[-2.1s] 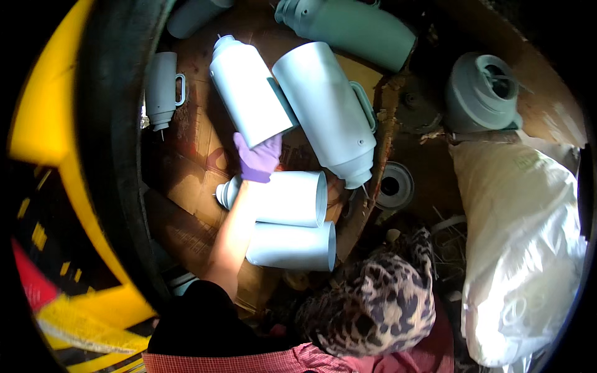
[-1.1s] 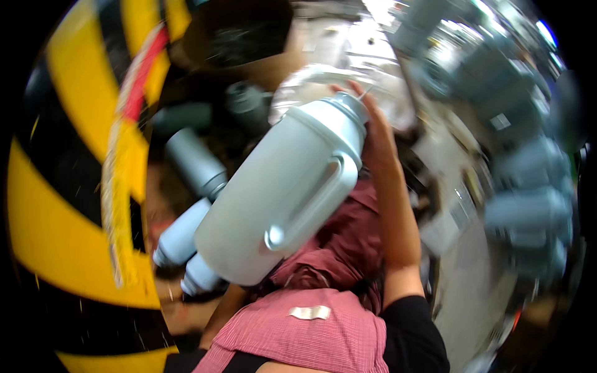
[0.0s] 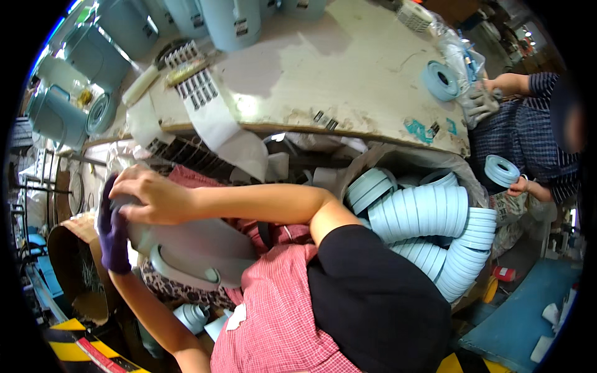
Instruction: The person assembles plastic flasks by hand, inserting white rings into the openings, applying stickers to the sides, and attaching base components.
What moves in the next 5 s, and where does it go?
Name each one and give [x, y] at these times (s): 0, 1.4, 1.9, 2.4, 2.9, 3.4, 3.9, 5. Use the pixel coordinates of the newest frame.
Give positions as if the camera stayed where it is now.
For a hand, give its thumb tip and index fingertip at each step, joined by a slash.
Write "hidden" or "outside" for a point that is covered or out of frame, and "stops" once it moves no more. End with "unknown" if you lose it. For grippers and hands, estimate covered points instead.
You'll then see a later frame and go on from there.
large light blue flask shell: [187, 250] [184, 280] [176, 273] [163, 275] [178, 275] [46, 308] [125, 296] [173, 258]
thin plastic sprue: hidden [107, 286] [108, 293] [106, 262] [136, 273] hidden hidden hidden
left hand: [111, 208]/[105, 179] [117, 292]/[119, 268] [118, 305]/[116, 277] [136, 274]/[106, 240] [143, 277]/[114, 240] unknown
right hand: [129, 211]/[117, 189] [363, 71]/[370, 65] [240, 183]/[233, 170] [131, 268]/[110, 254] [138, 276]/[139, 258] [98, 216]/[91, 220] [142, 189]/[144, 183] [149, 252]/[141, 253]

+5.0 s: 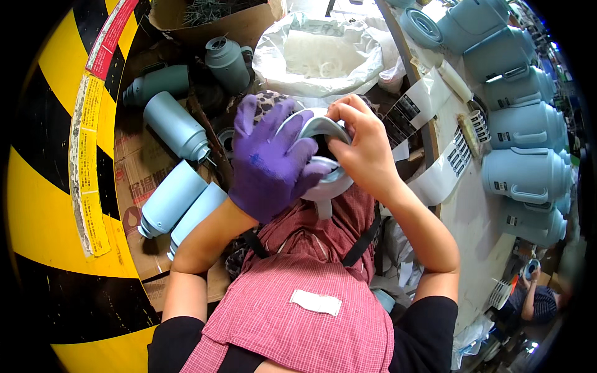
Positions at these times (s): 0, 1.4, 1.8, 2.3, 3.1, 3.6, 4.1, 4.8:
large light blue flask shell: [319, 163] [309, 140] [319, 154] [319, 154] [319, 154] [319, 154] [312, 154] [309, 160]
roll of rectangular black labels: [455, 81] [455, 81] [453, 85] [441, 76] [443, 72] [450, 75] stops
left hand: [327, 169]/[305, 146] [275, 57]/[278, 65] [407, 87]/[413, 71] [427, 139]/[438, 120] [418, 112]/[411, 109] [387, 60]/[383, 63] [310, 64]/[315, 70] [251, 138]/[255, 129]
right hand: [335, 140]/[331, 127] [440, 111]/[429, 98] [462, 100]/[463, 78] [441, 80]/[442, 72] [445, 79]/[449, 68] [435, 101]/[440, 95] [438, 99]/[441, 97] [433, 99]/[436, 95]

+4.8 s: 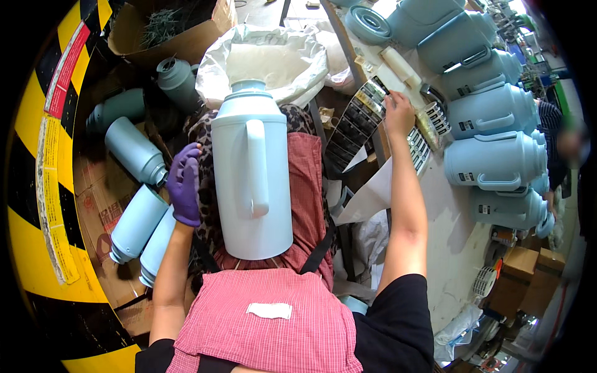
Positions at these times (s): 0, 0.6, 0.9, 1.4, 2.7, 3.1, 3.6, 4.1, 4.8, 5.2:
black and pink barcode sticker: [382, 98] [322, 220] [277, 245] [271, 238] hidden hidden hidden hidden hidden hidden
narrow black brand sticker: hidden hidden hidden hidden hidden hidden hidden hidden [413, 153] [273, 175]
left hand: [192, 160]/[197, 151] [266, 265]/[252, 220] [268, 255]/[254, 224] [264, 251]/[272, 242] [270, 70]/[263, 66] [181, 152]/[187, 145] [185, 175]/[192, 168] [188, 179]/[195, 171] [185, 184]/[190, 176] [220, 168]/[230, 156]
right hand: [386, 96]/[389, 92] [333, 213]/[333, 188] [287, 238]/[290, 222] [294, 222]/[300, 208] [408, 143]/[411, 139] [412, 148]/[419, 142] [414, 149]/[416, 145] [413, 146]/[416, 142] [412, 149]/[414, 147] [286, 171]/[289, 162]

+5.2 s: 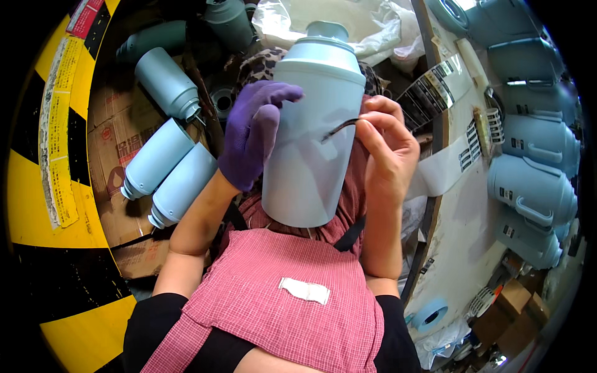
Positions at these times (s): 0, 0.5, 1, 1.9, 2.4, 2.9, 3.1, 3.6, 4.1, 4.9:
large light blue flask shell: [312, 131] [308, 131] [310, 132] [277, 114] [349, 116] [400, 172] [396, 156] [370, 193] [344, 109] [344, 116]
narrow black brand sticker: [340, 129] [318, 95] [311, 94] [245, 76] [254, 102] [299, 134] [310, 174] hidden hidden hidden
round light blue base cap: [430, 315] [430, 315] [430, 315] [421, 305] [463, 257] [482, 246] [475, 219] [386, 252] [339, 194] [336, 196]
left hand: [279, 106]/[291, 96] [305, 86]/[287, 87] [291, 84]/[271, 82] outside/[299, 3] [267, 98]/[275, 69] [303, 109]/[321, 104] [277, 118]/[277, 71] unknown
right hand: [357, 129]/[362, 120] [332, 99]/[338, 97] [336, 100]/[353, 85] [418, 320]/[415, 320] [484, 276]/[479, 261] [446, 308]/[486, 270] [474, 234]/[467, 215] [431, 221]/[425, 210] [440, 346]/[444, 344] [433, 345]/[439, 351]

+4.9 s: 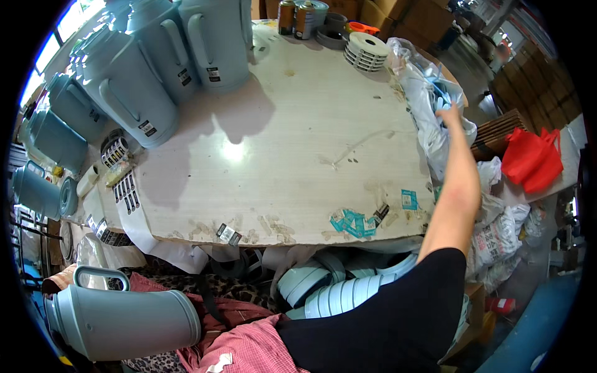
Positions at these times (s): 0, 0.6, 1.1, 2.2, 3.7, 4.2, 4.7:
light blue U-shaped carry handle: hidden hidden hidden hidden [442, 111] [445, 101] [336, 99]
right hand: [436, 113]/[446, 97] [421, 105]/[422, 104] [413, 112]/[415, 116] [447, 105]/[454, 110] [432, 106]/[439, 104] [441, 97]/[450, 102] [339, 87]/[364, 88]

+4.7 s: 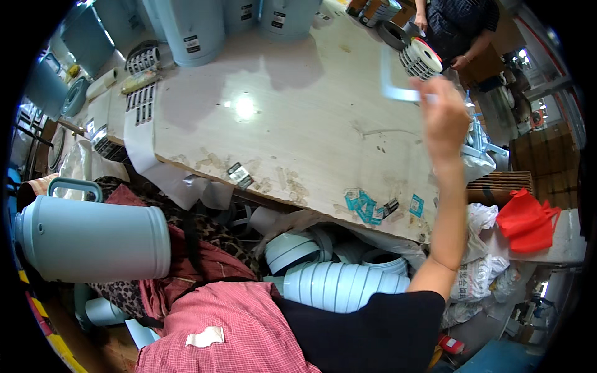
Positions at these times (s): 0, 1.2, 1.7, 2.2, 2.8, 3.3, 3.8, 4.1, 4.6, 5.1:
large light blue flask shell: hidden [58, 313] hidden [103, 309] [55, 321] [181, 64] [281, 9] [189, 31] stops
light blue flask shell: [106, 311] [106, 311] [106, 311] [106, 311] [106, 311] [106, 311] [106, 311] [107, 307] [105, 327] [102, 322]
light blue U-shaped carry handle: [403, 91] [38, 188] [46, 249] [59, 258] hidden [236, 49] hidden hidden hidden hidden
right hand: [412, 82]/[430, 94] [53, 221]/[37, 174] [57, 236]/[56, 214] [71, 236]/[67, 200] [56, 221]/[52, 204] [235, 80]/[240, 66] [309, 29]/[330, 27] [154, 145]/[146, 134] [99, 290]/[80, 289] [106, 325]/[90, 323]

